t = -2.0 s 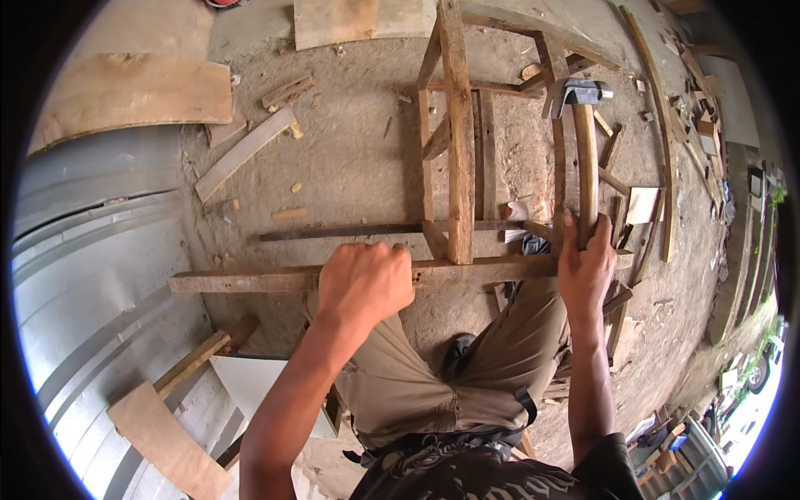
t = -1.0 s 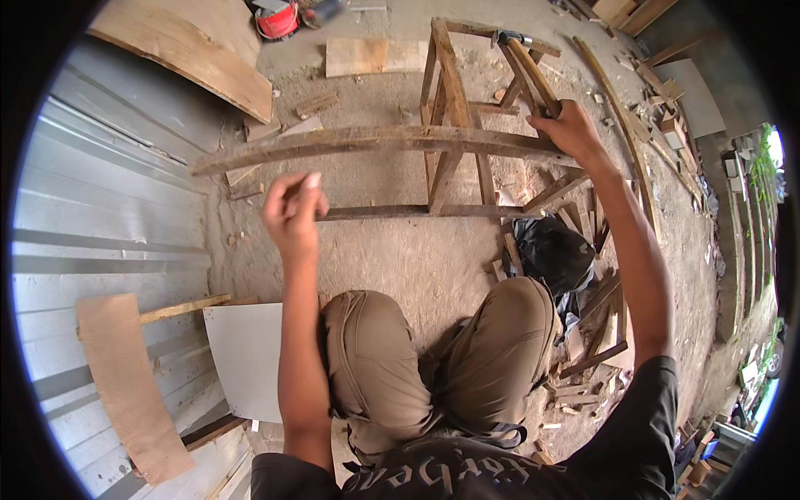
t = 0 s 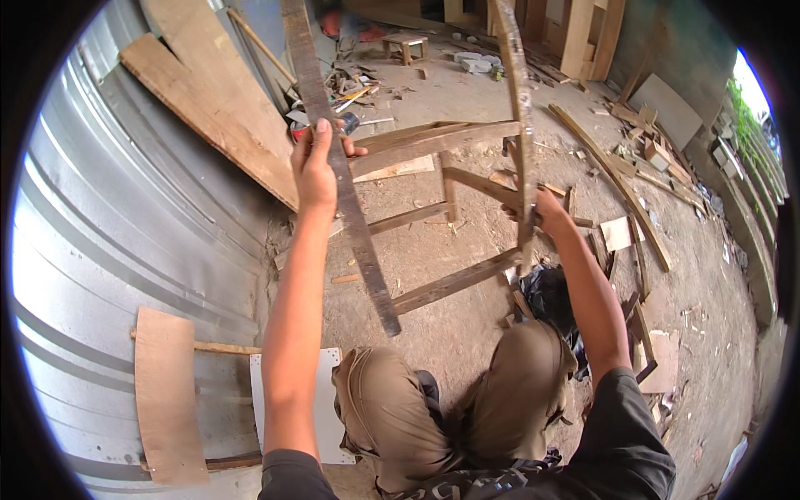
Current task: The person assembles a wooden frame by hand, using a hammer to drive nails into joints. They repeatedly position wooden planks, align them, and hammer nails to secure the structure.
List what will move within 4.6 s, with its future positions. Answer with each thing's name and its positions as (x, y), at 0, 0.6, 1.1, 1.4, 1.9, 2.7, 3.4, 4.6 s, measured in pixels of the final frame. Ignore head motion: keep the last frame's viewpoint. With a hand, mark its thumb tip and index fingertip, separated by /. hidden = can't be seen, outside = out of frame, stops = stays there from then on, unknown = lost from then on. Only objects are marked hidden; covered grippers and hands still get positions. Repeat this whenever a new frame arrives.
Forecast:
wooden chair frame: (431, 156) (400, 203) (445, 216) (461, 170) (459, 176) (446, 173) (448, 208) (444, 214)
claw hammer with wooden handle: (516, 169) (526, 242) (540, 232) (561, 188) (560, 188) (552, 185) (573, 245) (529, 230)
left hand: (330, 118)/(350, 123) (401, 98)/(399, 127) (464, 137)/(446, 160) (399, 109)/(399, 119) (376, 133)/(389, 152) (367, 128)/(383, 135) (373, 183)/(368, 198) (376, 188)/(372, 205)
right hand: (526, 185)/(519, 192) (520, 259)/(527, 281) (533, 257)/(529, 272) (542, 206)/(535, 213) (540, 197)/(530, 207) (534, 192)/(526, 204) (541, 278)/(542, 278) (539, 276)/(544, 287)

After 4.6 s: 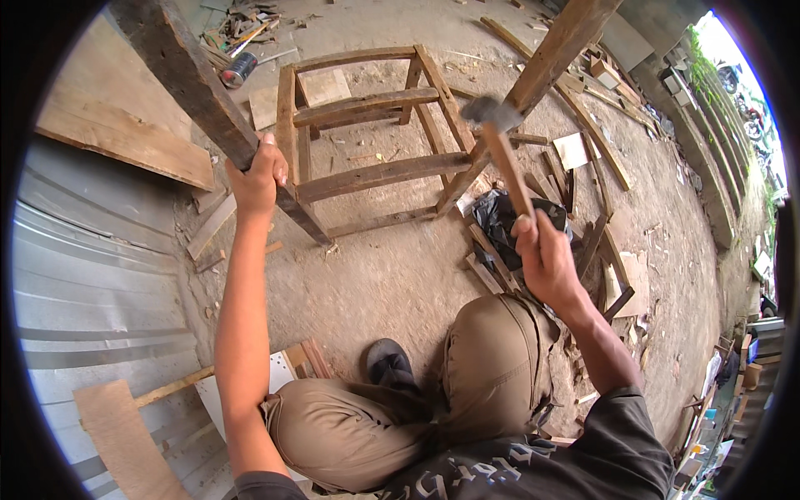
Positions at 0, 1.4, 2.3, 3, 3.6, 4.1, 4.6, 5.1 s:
wooden chair frame: (375, 150) (379, 148) (395, 139) (380, 138) (370, 143) (372, 96) (322, 139) (321, 170)
claw hammer with wooden handle: (506, 162) (528, 212) (467, 270) stops
left hand: (271, 134)/(269, 159) (269, 138)/(270, 158) (430, 183)/(422, 164) (439, 173)/(422, 153) (308, 207)/(294, 201) (249, 120)/(257, 129) (288, 72)/(269, 65) (338, 173)/(322, 148)
right hand: (523, 221)/(526, 233) (520, 248)/(520, 250) (498, 91)/(489, 89) (486, 74)/(486, 99) (445, 182)/(458, 167) (453, 114)/(448, 134) (429, 257)/(439, 235) (470, 263)/(476, 247)

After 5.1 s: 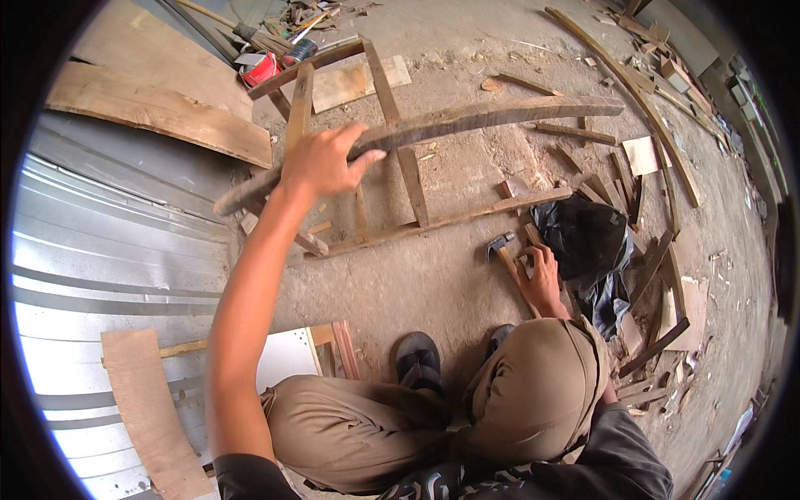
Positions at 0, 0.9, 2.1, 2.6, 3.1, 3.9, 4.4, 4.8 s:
wooden chair frame: (362, 150) (418, 161) (369, 167) (372, 164) (369, 167) (368, 171) (367, 163) (367, 163)
small metal nail: hidden hidden hidden hidden (456, 163) (408, 143) (398, 148) (399, 143)
left hand: (380, 154)/(366, 129) (414, 199)/(419, 165) (402, 194)/(383, 164) (402, 196)/(385, 163) (401, 193)/(387, 155) (403, 191)/(388, 152) (389, 164)/(392, 152) (403, 156)/(406, 149)
right hand: (523, 265)/(531, 249) (587, 233)/(586, 226) (579, 216)/(583, 209) (599, 208)/(604, 204) (451, 148)/(443, 143) (414, 153)/(413, 130) (414, 147)/(405, 133) (412, 143)/(402, 133)

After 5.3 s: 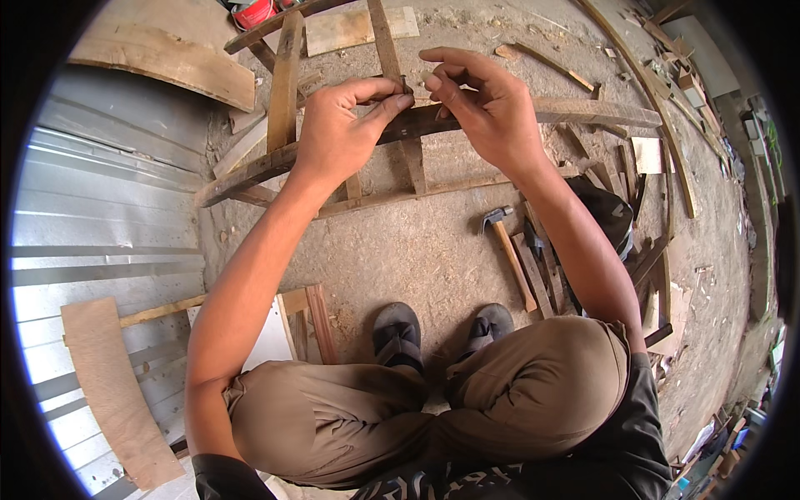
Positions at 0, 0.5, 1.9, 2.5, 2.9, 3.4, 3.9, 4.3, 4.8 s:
claw hammer with wooden handle: (510, 251) (510, 251) (507, 271) (535, 269) (532, 201) (519, 193) (503, 148) (483, 74) (489, 71)
small metal nail: (405, 87) (405, 88) (409, 145) (412, 137) (413, 121) (410, 112) stops
left hand: (405, 101)/(405, 93) (406, 102)/(406, 94) (397, 160)/(403, 141) (403, 143)/(406, 133) (411, 124)/(410, 124) (406, 114)/(406, 110) (412, 116)/(408, 110) stops
right hand: (431, 84)/(427, 58) (499, 128)/(489, 137) (511, 281)/(518, 261) (577, 290)/(563, 280) (545, 260)/(536, 241) (528, 255)/(528, 229) (525, 223)/(528, 186) (534, 160)/(539, 107) (530, 155)/(529, 106)

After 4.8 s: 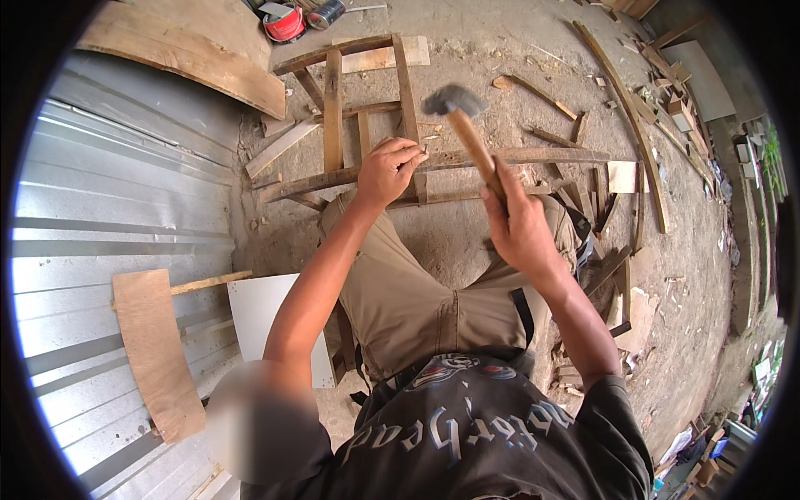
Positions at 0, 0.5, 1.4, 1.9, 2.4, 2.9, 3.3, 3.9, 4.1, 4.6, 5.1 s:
claw hammer with wooden handle: (471, 140) (470, 145) (462, 149) (478, 134) (465, 147) (460, 144) (488, 128) (488, 131) (461, 151) (472, 167) (465, 168)
left hand: (423, 158)/(421, 151) (421, 158)/(420, 154) (424, 158)/(423, 153) (423, 158)/(420, 153) (430, 156)/(422, 154) (428, 154)/(419, 153) (427, 156)/(420, 154) (427, 155)/(421, 154) (428, 154)/(420, 155) (409, 186)/(388, 164) (406, 183)/(389, 168)
right hand: (486, 196)/(491, 166) (487, 194)/(493, 165) (481, 204)/(488, 172) (486, 193)/(497, 159) (479, 201)/(487, 172) (481, 198)/(489, 167) (488, 195)/(496, 160) (492, 192)/(499, 163) (484, 201)/(489, 177) (480, 216)/(491, 212) (482, 208)/(492, 221)

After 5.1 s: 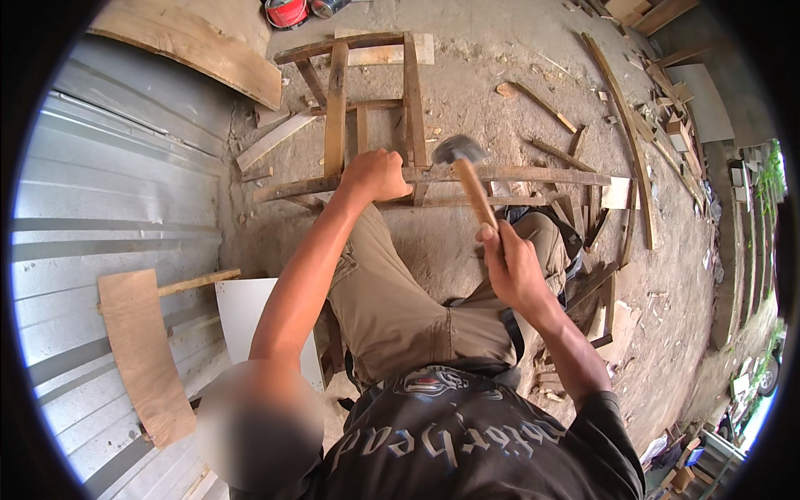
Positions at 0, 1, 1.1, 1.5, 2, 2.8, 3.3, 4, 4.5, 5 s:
claw hammer with wooden handle: (472, 187) (466, 193) (477, 174) (461, 223) (597, 136) (553, 167) (555, 178) (559, 153) (596, 134) (638, 156)
right hand: (487, 231)/(495, 243) (478, 230)/(486, 240) (495, 221)/(494, 233) (475, 262)/(487, 269) (555, 191)/(532, 199) (521, 231)/(496, 209) (512, 235)/(483, 236) (557, 214)/(520, 240) (588, 209)/(539, 219) (578, 228)/(539, 230)

